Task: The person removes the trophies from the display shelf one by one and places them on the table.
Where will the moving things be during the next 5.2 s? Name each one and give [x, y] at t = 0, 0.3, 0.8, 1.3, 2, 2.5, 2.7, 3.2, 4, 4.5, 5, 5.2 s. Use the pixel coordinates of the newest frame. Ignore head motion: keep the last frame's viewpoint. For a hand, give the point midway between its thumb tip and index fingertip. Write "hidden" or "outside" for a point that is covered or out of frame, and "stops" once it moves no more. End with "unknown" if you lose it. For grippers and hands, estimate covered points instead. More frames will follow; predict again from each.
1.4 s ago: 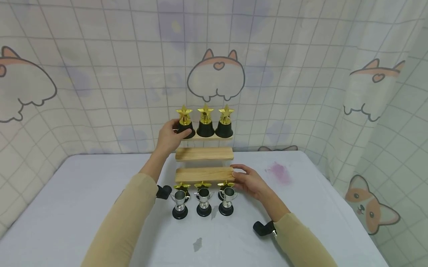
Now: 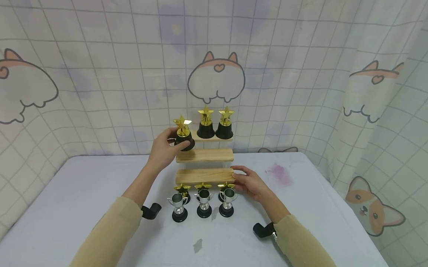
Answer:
gold star trophy with black base: [183, 134] [187, 143] [186, 151] [188, 157] [186, 172] [191, 184] [193, 189] [196, 200] [190, 223] [197, 232] [213, 229] [218, 226]
left hand: [186, 135] [189, 142] [188, 151] [189, 159] [189, 173] [193, 185] [196, 189] [197, 201] [193, 219] [200, 229] [215, 226] [220, 224]

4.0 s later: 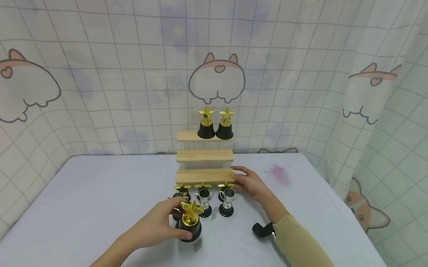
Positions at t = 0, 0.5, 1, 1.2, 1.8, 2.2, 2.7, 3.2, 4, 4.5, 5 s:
gold star trophy with black base: [190, 222] [197, 230] [213, 228] [218, 225] [230, 229] [233, 227] [234, 225] stops
left hand: [193, 218] [200, 228] [215, 225] [220, 223] [232, 227] [234, 224] [235, 223] [234, 222] [230, 218] [226, 213] [224, 192]

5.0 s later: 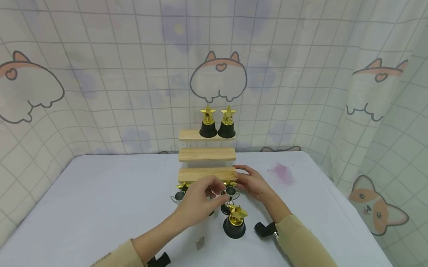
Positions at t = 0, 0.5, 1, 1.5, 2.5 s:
left hand: [226, 191] [218, 159] [214, 145] [208, 136] [208, 126]

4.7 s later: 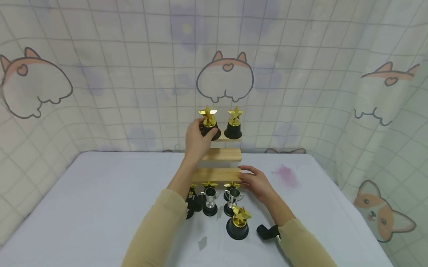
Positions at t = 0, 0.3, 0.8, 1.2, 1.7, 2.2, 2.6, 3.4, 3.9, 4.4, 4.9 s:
gold star trophy with black base: [210, 125] [208, 127] [208, 135] [216, 146] [223, 158] [227, 174] [220, 184] [217, 204] [217, 214] [217, 220] [213, 221]
left hand: [210, 124] [208, 126] [210, 134] [217, 145] [224, 157] [227, 172] [221, 181] [218, 202] [218, 212] [218, 214] [214, 217]

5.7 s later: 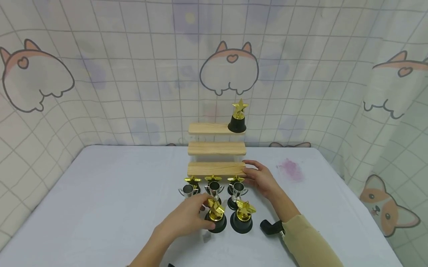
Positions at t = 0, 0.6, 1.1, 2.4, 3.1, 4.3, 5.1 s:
left hand: [214, 210] [214, 191] [225, 165] [228, 121] [234, 119] [235, 118] [231, 114]

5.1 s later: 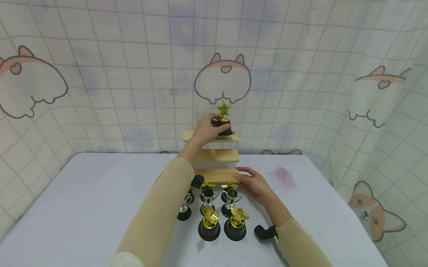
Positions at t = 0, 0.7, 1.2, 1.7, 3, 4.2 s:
gold star trophy with black base: [224, 121] [221, 127] [221, 128] [222, 128] [221, 128] [203, 136]
left hand: [224, 121] [222, 127] [222, 127] [223, 126] [223, 128] [206, 135]

